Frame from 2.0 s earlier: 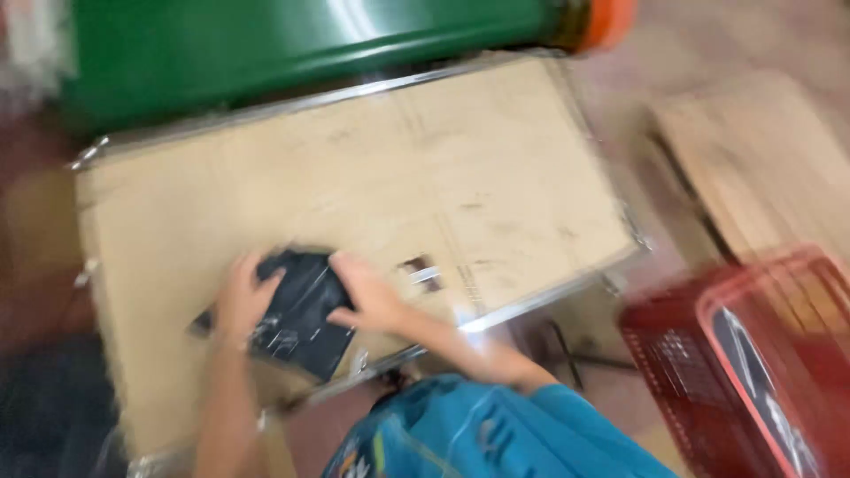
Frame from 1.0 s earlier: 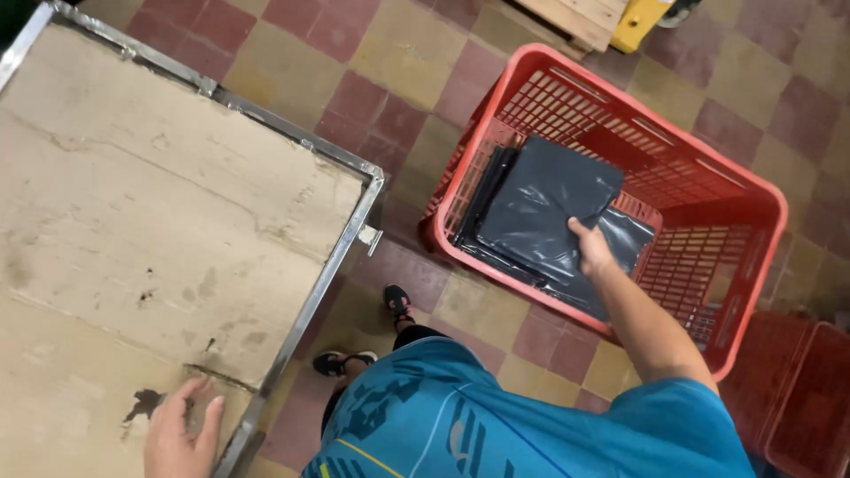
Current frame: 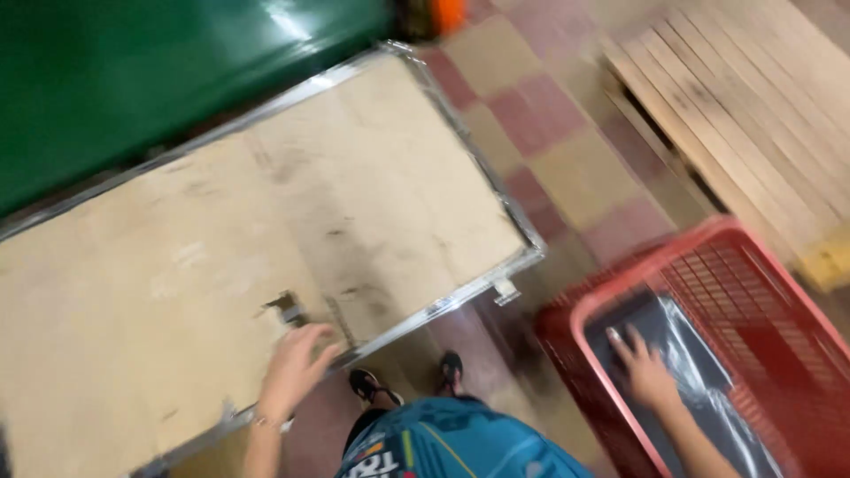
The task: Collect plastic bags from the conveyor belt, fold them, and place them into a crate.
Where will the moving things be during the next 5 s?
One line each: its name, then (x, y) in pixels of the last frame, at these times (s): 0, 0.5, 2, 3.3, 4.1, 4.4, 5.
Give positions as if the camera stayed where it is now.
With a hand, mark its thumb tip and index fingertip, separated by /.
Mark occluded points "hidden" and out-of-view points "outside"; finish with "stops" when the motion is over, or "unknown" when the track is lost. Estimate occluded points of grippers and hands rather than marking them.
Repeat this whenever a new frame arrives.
black plastic bag: hidden outside outside outside (51, 297) (61, 308) (87, 328)
left hand: (338, 345)/(331, 330) (219, 383)/(219, 375) (44, 190)/(78, 189) unknown
right hand: (619, 369)/(616, 331) (551, 242)/(561, 226) (276, 92)/(274, 109) (196, 382)/(188, 334) (223, 313)/(235, 291) (234, 295)/(248, 273) (242, 286)/(250, 269)

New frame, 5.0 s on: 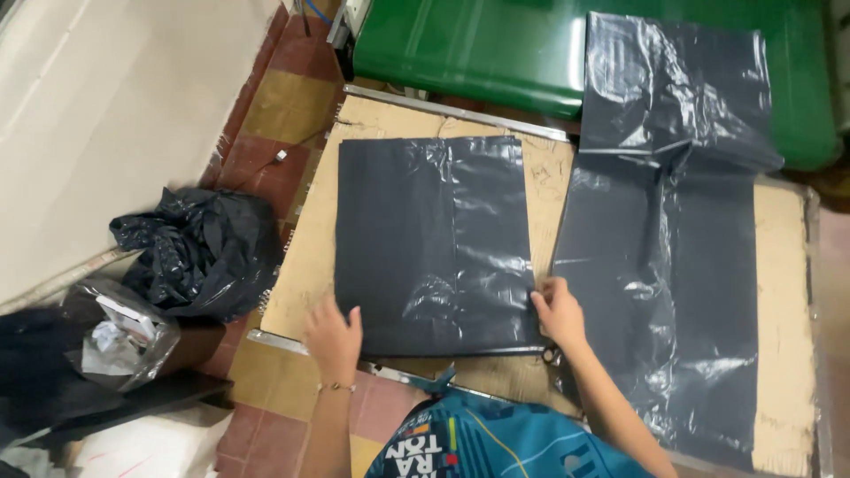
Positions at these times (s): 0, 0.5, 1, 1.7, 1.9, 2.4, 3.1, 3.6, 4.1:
black plastic bag: (436, 246) (430, 254) (432, 289) (433, 307) (437, 306) (433, 319) (409, 308) (399, 303) (399, 303)
black plastic bag: (671, 232) (671, 232) (671, 232) (671, 232) (671, 232) (671, 232) (671, 232) (693, 267) (701, 281)
left hand: (361, 310)/(337, 302) (457, 272)/(444, 241) (341, 229)/(382, 238) (457, 295)/(448, 262) (408, 317)/(385, 273) (417, 393)/(409, 385) (391, 283)/(379, 267) (574, 282)/(553, 277) (603, 292)/(571, 277)
right hand: (533, 294)/(543, 283) (485, 176)/(490, 131) (508, 292)/(503, 291) (427, 295)/(440, 255) (478, 289)/(498, 252) (414, 398)/(412, 382) (658, 378)/(660, 376) (718, 372)/(754, 373) (738, 356)/(751, 354)

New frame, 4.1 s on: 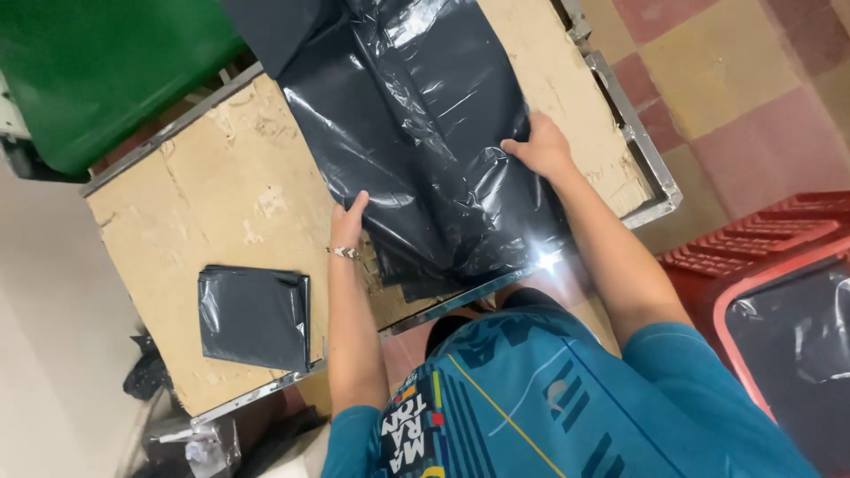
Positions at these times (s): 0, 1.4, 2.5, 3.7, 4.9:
black plastic bag: (412, 113) (370, 272) (360, 145) (398, 161) (414, 238)
left hand: (367, 186)/(351, 187) (219, 330)/(260, 306) (354, 278)/(352, 284) (297, 143)/(284, 143) (355, 237)/(321, 218)
right hand: (504, 143)/(523, 127) (597, 148)/(585, 161) (508, 199)/(520, 196) (421, 65)/(406, 7) (508, 231)/(495, 210)

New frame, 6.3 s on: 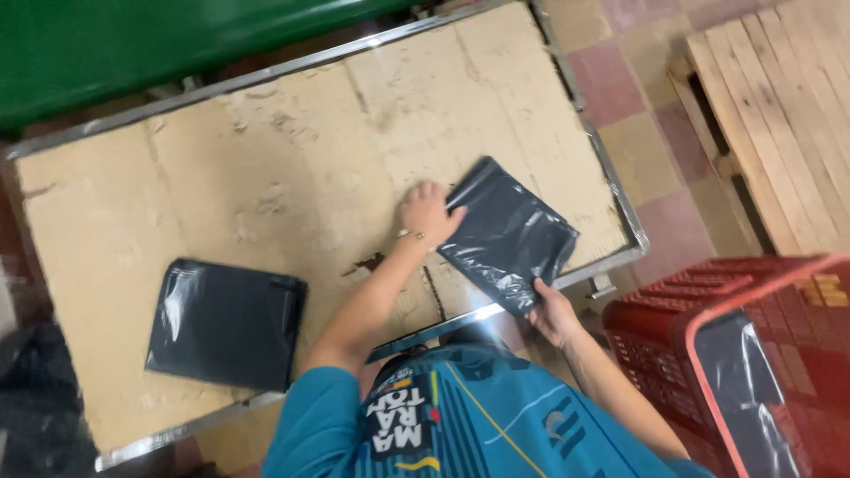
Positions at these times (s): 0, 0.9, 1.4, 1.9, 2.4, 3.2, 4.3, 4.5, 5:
black plastic bag: (226, 325) (235, 300) (252, 296) (274, 338) (691, 354) hidden hidden hidden hidden
black plastic bag: (507, 236) (181, 339) (212, 323) (299, 368) (781, 390) (735, 351) hidden hidden hidden
black plastic bag: hidden hidden hidden outside outside outside outside (70, 394) (114, 344)
left hand: (460, 210)/(444, 196) (152, 305)/(135, 308) (174, 286)/(155, 287) (247, 333)/(250, 298) (598, 314)/(608, 289) (225, 178)/(228, 174) (86, 339)/(93, 323) outside (1, 330)/(4, 307)
right hand: (533, 275)/(527, 280) (272, 314)/(276, 302) (292, 303)/(291, 287) (337, 355)/(334, 271) (760, 386)/(754, 388) (580, 236)/(572, 230) unknown

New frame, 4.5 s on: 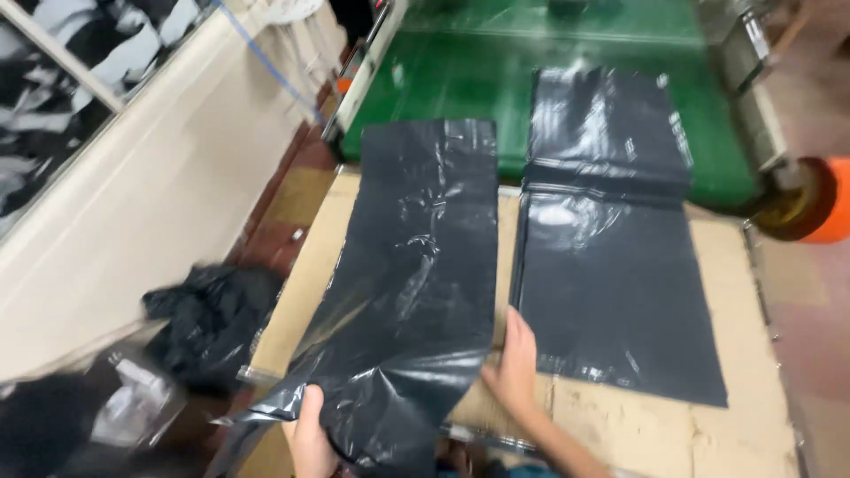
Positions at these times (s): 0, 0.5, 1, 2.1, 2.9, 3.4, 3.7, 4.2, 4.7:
black plastic bag: (405, 292) (384, 292) (393, 269) (401, 259) (414, 261) (408, 279) (403, 304) stops
left hand: (316, 386)/(305, 363) (336, 250)/(340, 240) (328, 327)/(318, 333) (324, 335)/(323, 340) (432, 293)/(426, 264) (338, 237)/(376, 245) (343, 272)/(344, 268) (347, 364)/(347, 349) (345, 355)/(343, 356)
right hand: (476, 358)/(504, 319) (472, 334)/(475, 328) (481, 336)/(502, 338) (476, 354)/(489, 360) (473, 218)/(490, 190) (470, 264)/(465, 257) (476, 351)/(461, 336) (475, 359)/(462, 339) (457, 362)/(455, 341)

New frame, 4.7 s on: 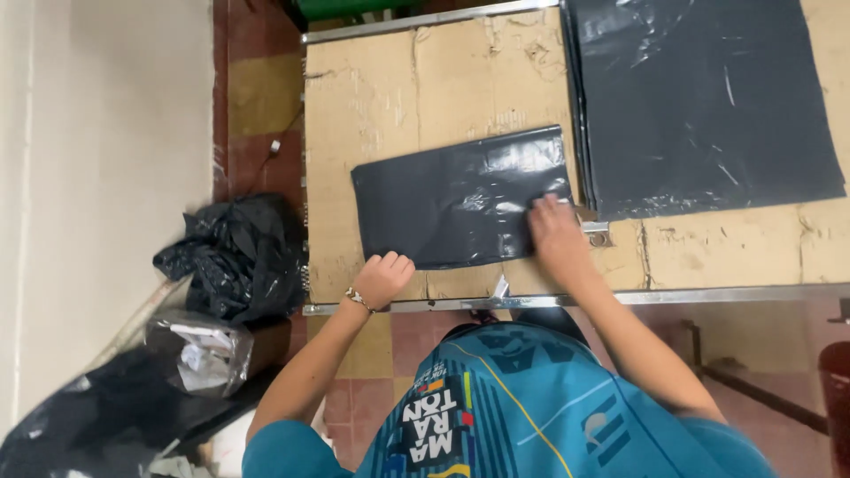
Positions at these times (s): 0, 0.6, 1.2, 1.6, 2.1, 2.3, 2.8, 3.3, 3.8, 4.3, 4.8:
black plastic bag: (462, 199) (523, 214) (472, 208) stops
black plastic bag: (697, 86) (697, 86) (697, 86) (707, 30) (778, 46) outside (757, 121) (647, 119) (667, 105) (681, 99) (680, 162)
left hand: (409, 268)/(407, 269) (455, 191)/(450, 193) (544, 195)/(540, 164) (630, 222)/(635, 168) (611, 190)/(640, 175) (744, 290)/(730, 292) (621, 26)/(649, 27) (559, 94)/(546, 96) (679, 114)/(680, 89) (610, 74)/(628, 89) (567, 120)/(558, 119)
right hand: (532, 239)/(524, 217) (552, 247)/(536, 249) (771, 153)/(801, 148) (790, 129)/(804, 131) outside outside outside (747, 8)/(758, 2) (747, 7)/outside outside (817, 171)/(814, 167)

